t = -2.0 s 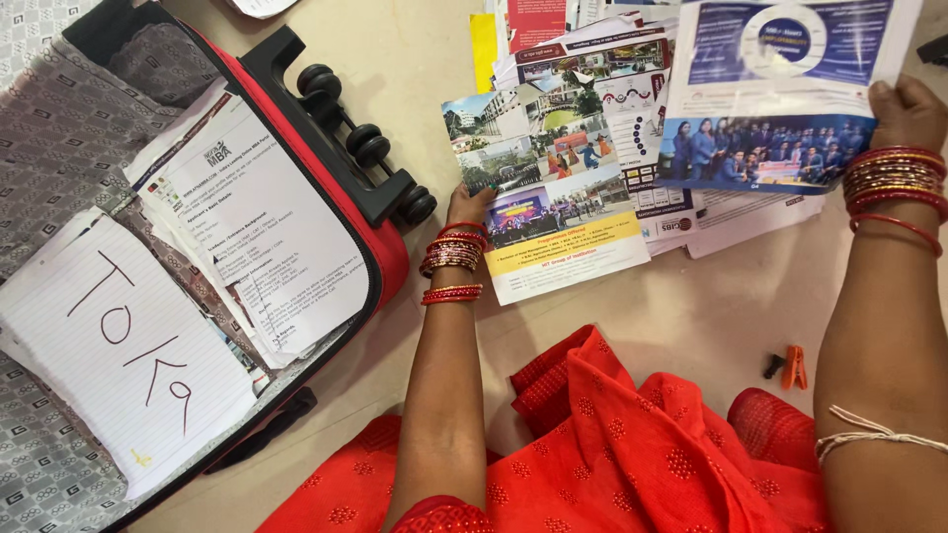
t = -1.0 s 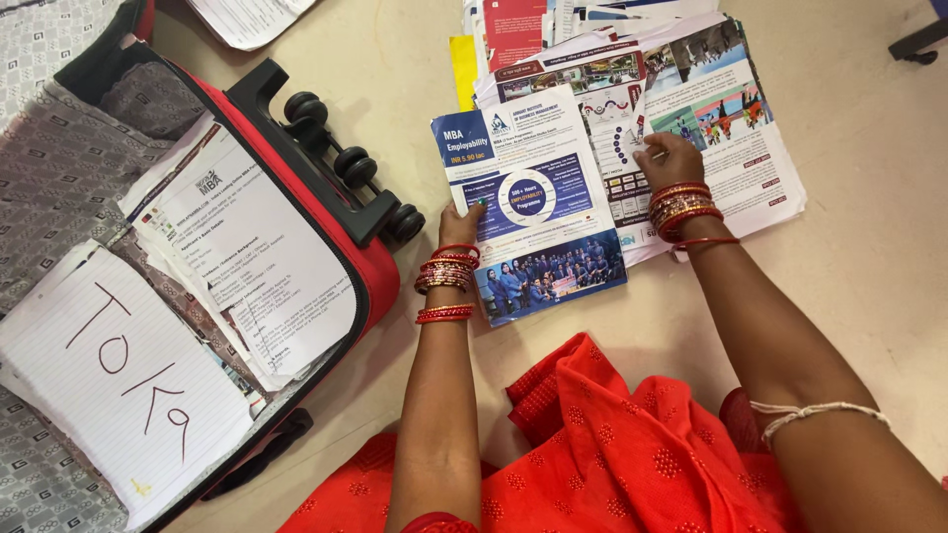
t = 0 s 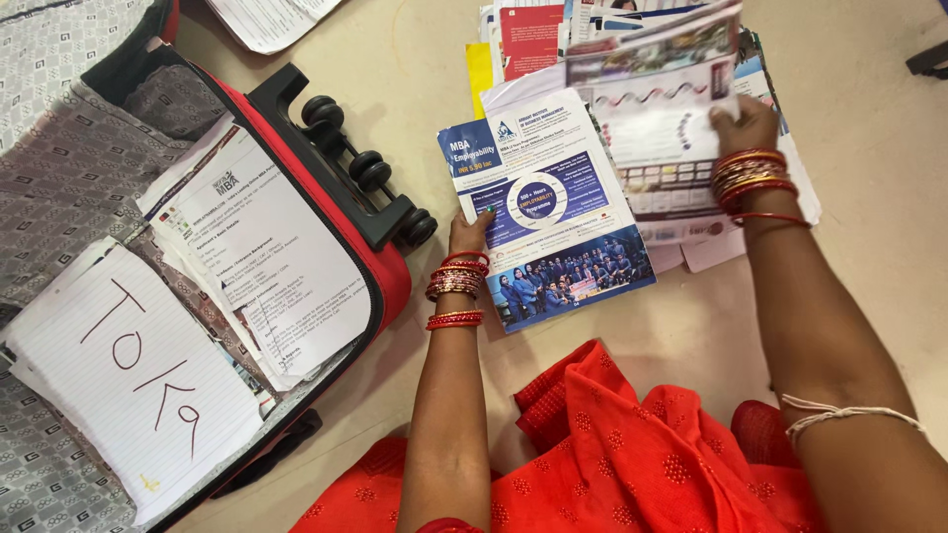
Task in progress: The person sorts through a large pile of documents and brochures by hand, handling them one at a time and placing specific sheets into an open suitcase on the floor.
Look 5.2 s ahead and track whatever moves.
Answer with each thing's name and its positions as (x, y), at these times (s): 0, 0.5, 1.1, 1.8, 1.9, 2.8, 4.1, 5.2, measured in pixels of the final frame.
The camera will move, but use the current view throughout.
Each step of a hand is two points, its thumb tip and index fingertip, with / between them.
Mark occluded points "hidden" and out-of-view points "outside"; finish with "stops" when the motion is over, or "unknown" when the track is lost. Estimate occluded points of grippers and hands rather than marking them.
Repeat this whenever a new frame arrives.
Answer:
blue and white MBA Employability flyer: (545, 209) (511, 225) hidden hidden hidden hidden hidden hidden
maroon and white GIBS flyer: (655, 126) (628, 158) (526, 215) (527, 213) (525, 211) (475, 193) (553, 223) (465, 185)
blank lined paper sheet: (521, 92) (563, 111) (612, 134) (630, 144) (651, 129) (571, 181) (763, 131) (555, 220)
left hand: (491, 211)/(488, 205) (490, 210)/(490, 206) (481, 210)/(478, 210) (478, 215)/(478, 213) (476, 212)/(474, 208) (496, 218)/(496, 224) (497, 200)/(468, 181) (510, 235)/(474, 216)
right hand: (712, 110)/(708, 110) (708, 83)/(708, 90) (618, 155)/(638, 137) (663, 133)/(676, 127) (699, 119)/(703, 116) (585, 106)/(569, 103) (696, 112)/(689, 106) (594, 206)/(624, 189)

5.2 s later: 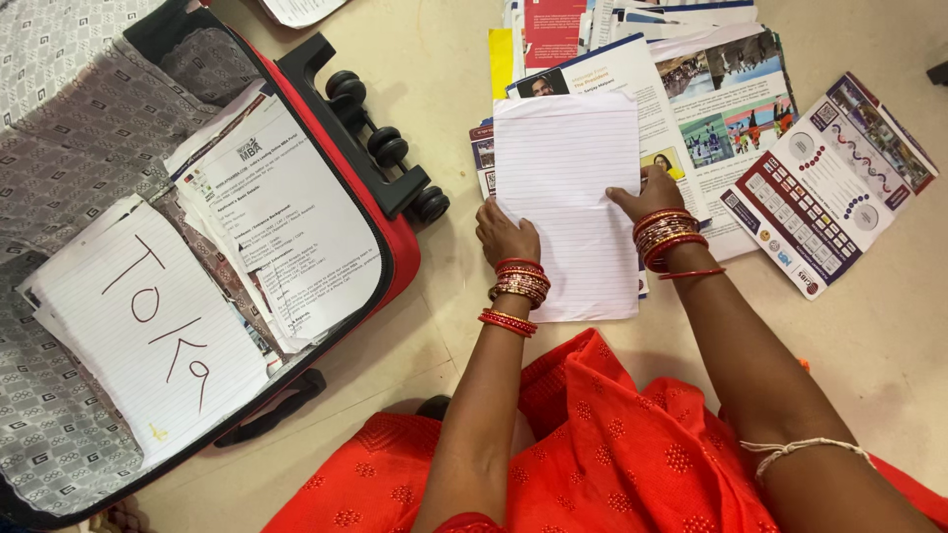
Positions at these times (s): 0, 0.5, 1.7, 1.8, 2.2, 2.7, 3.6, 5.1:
maroon and white GIBS flyer: (483, 160) (521, 140) hidden hidden (296, 267) (1, 347) hidden hidden
blank lined paper sheet: (567, 207) (599, 190) (426, 67) (268, 162) (211, 259) (179, 314) (173, 312) (136, 316)
blue and white booklet with building photo: (630, 92) (630, 92) (630, 92) (630, 92) (630, 92) (630, 92) (630, 92) (538, 139)
left hand: (522, 219)/(488, 198) (557, 189)/(545, 176) (17, 70)/(94, 72) outside/(44, 183) (121, 310)/(108, 302) (89, 382)/(74, 381) (121, 297)/(66, 299) (520, 186)/(517, 169)
right hand: (607, 194)/(639, 179) (619, 170)/(649, 152) (352, 29)/outside (244, 82)/(246, 52) (195, 227)/(206, 210) (233, 292)/(231, 278) (217, 266)/(201, 256) (522, 247)/(521, 199)

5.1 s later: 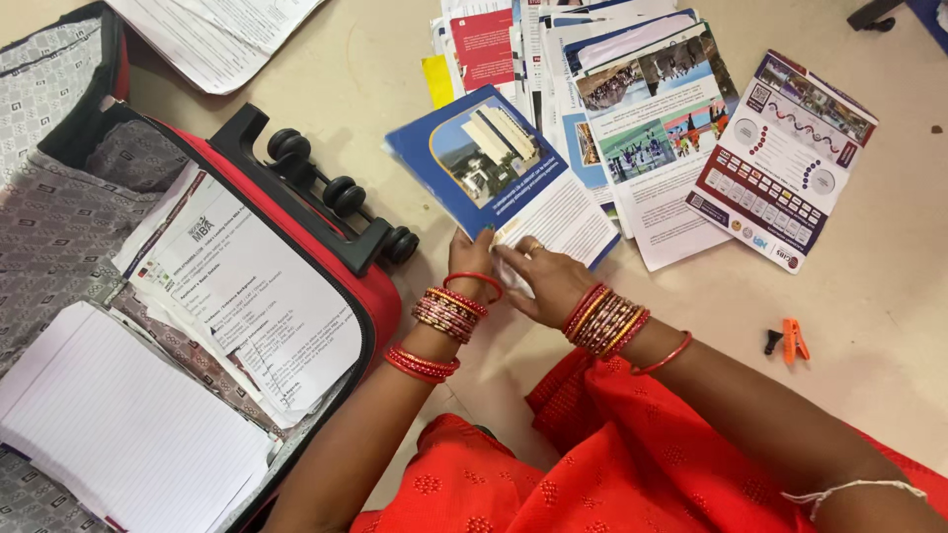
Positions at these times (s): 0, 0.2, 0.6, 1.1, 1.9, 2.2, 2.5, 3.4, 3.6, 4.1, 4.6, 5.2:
maroon and white GIBS flyer: (782, 160) (782, 160) (782, 160) (782, 160) (782, 160) (782, 160) (782, 160) (687, 229) (562, 264) (500, 249) (496, 251) (497, 259)
blue and white booklet with building photo: (504, 192) (502, 211) (525, 226) (154, 245) (251, 287) (248, 288) (246, 284) (229, 288) stops
white flyer with activity photos: (648, 138) (648, 138) (648, 138) (648, 138) (648, 138) (648, 138) (648, 138) (648, 138) (648, 138) (648, 138) (676, 149) (656, 182)
left hand: (495, 222)/(489, 204) (481, 246)/(481, 234) (493, 228)/(489, 205) (42, 282)/(32, 244) (226, 335)/(206, 342) (244, 327)/(196, 334) (226, 285)/(179, 281) (533, 297)/(527, 262) (533, 300)/(512, 254) (455, 262)/(451, 260) stops
right hand: (508, 293)/(498, 244) (529, 254)/(531, 217) (572, 201)/(576, 186) (266, 137)/(250, 92) (291, 247)/(294, 219) (307, 267)/(309, 235) (266, 216)/(245, 193) (619, 179)/(624, 177) (546, 158)/(539, 167) (604, 213)/(631, 165) (630, 216)/(638, 177) (601, 226)/(599, 211)

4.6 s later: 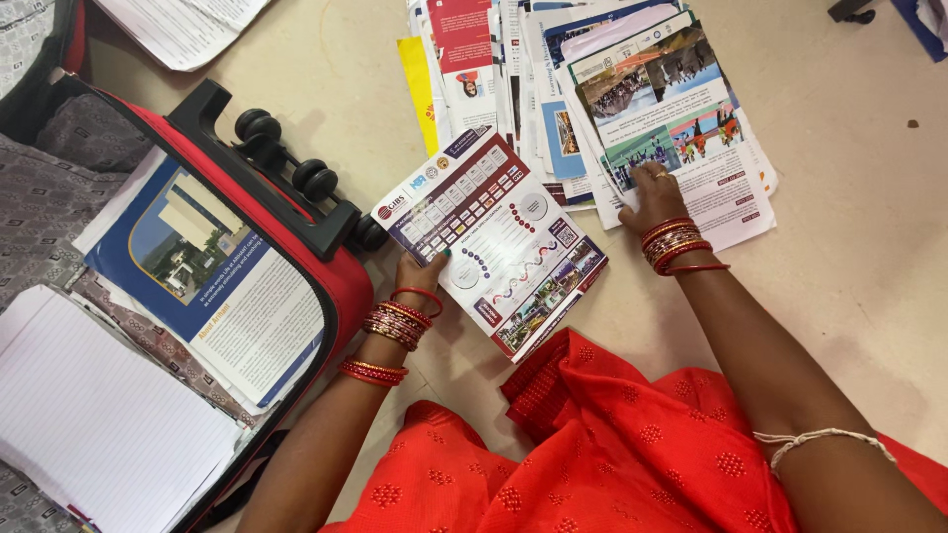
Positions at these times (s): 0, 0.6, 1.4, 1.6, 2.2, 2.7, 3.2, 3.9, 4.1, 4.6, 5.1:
maroon and white GIBS flyer: (490, 243) (492, 250) (494, 246) (489, 250) (478, 242) (437, 242) (380, 212) stops
white flyer with activity photos: (674, 141) (653, 173) (651, 181) (645, 197) (633, 200) (533, 228) (482, 234) (479, 234) (479, 235) (481, 236) (487, 238)
Welcome to HITDoon flyer: hidden hidden hidden hidden hidden (603, 176) (603, 176) (654, 183) (644, 193) (640, 188) (669, 165)
right hand: (624, 208)/(633, 169) (596, 219)/(593, 203) (661, 151)/(666, 80) (658, 160)/(667, 103) (659, 141)/(659, 116) (535, 157)/(536, 146) (507, 114)/(510, 70) (669, 139)/(720, 118) (680, 141)/(714, 126) (715, 120)/(722, 124) (747, 114)/(747, 102)

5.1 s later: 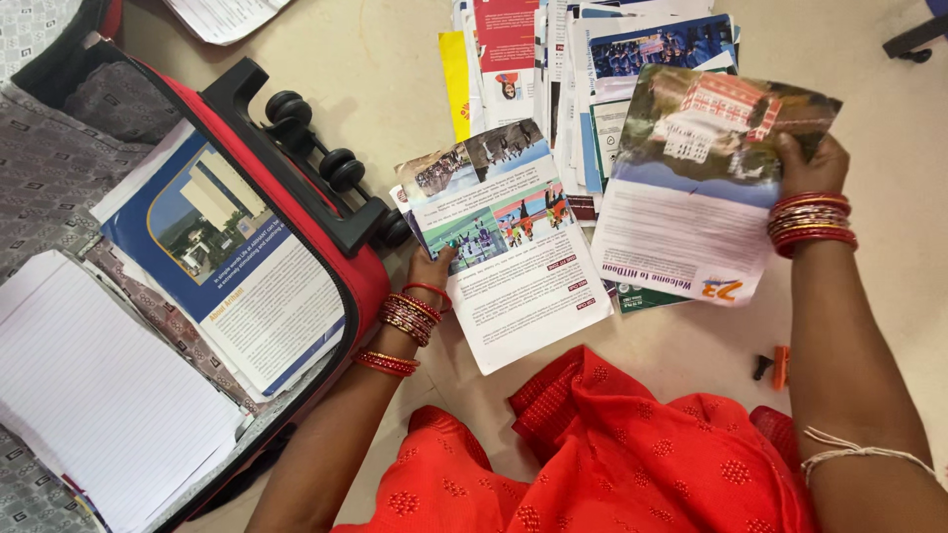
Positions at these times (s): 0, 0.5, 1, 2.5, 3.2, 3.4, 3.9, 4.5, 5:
white flyer with activity photos: (504, 241) (473, 255) hidden hidden hidden hidden hidden hidden hidden
Welcome to HITDoon flyer: (708, 185) (582, 222) (492, 247) (573, 268) (520, 243) (517, 240) (509, 240) (499, 246) (470, 260)
green AIBM flyer: (610, 148) (610, 148) (610, 148) (610, 148) (610, 148) (670, 194) (661, 186) (668, 165) (587, 168)
left hand: (452, 247)/(451, 243) (458, 251)/(462, 249) (451, 256)/(443, 261) (498, 204)/(511, 160) (451, 263)/(446, 251) (452, 262)/(446, 250) (452, 263)/(444, 249) (455, 262)/(448, 247) (461, 261)/(459, 248)
right hand: (781, 140)/(781, 128) (632, 130)/(632, 126) (518, 170)/(528, 155) (590, 195)/(586, 169) (650, 172)/(673, 149) (686, 177)/(740, 155) (723, 158)/(735, 155) (727, 110)/(718, 97) (507, 216)/(503, 211)

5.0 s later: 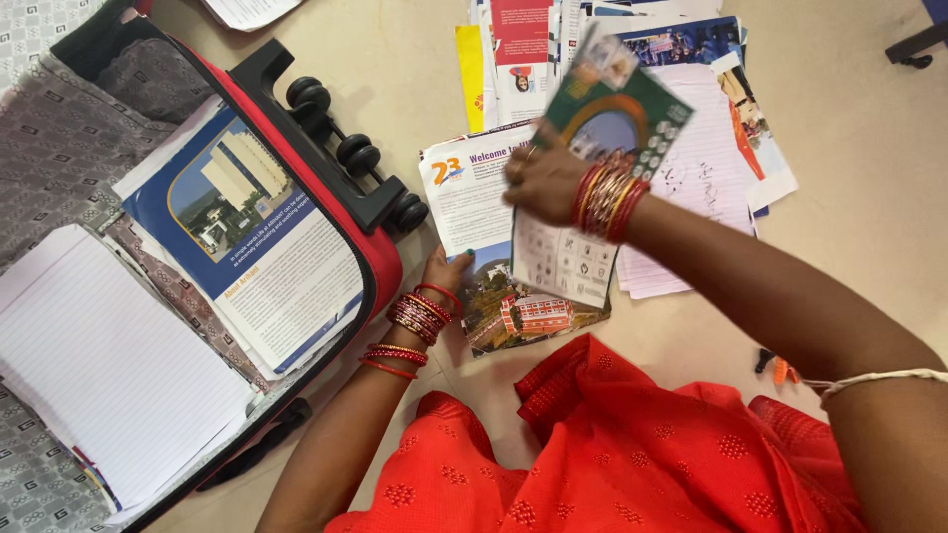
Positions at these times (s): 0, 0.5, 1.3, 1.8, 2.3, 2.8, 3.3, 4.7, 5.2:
Welcome to HITDoon flyer: (489, 244) (431, 194) (431, 195) (429, 191) (428, 190) (429, 190) (429, 189) (430, 190) hidden
green AIBM flyer: (600, 163) (522, 229) (522, 239) (521, 237) (482, 214) (514, 234) (514, 235) (518, 237) (482, 301)
lined paper with handwriting: (689, 185) (689, 185) (679, 175) (656, 157) (602, 214) (676, 289) (678, 300) (654, 199) (538, 212)
left hand: (469, 253)/(468, 241) (449, 245)/(466, 247) (468, 259)/(466, 250) stops
right hand: (520, 208)/(515, 204) (477, 275)/(464, 271) (625, 224)/(638, 184) (621, 172)/(628, 172) (509, 224)/(512, 216) (673, 198)/(662, 190) (641, 264)/(653, 245) (683, 146)/(665, 131) (613, 193)/(593, 186)

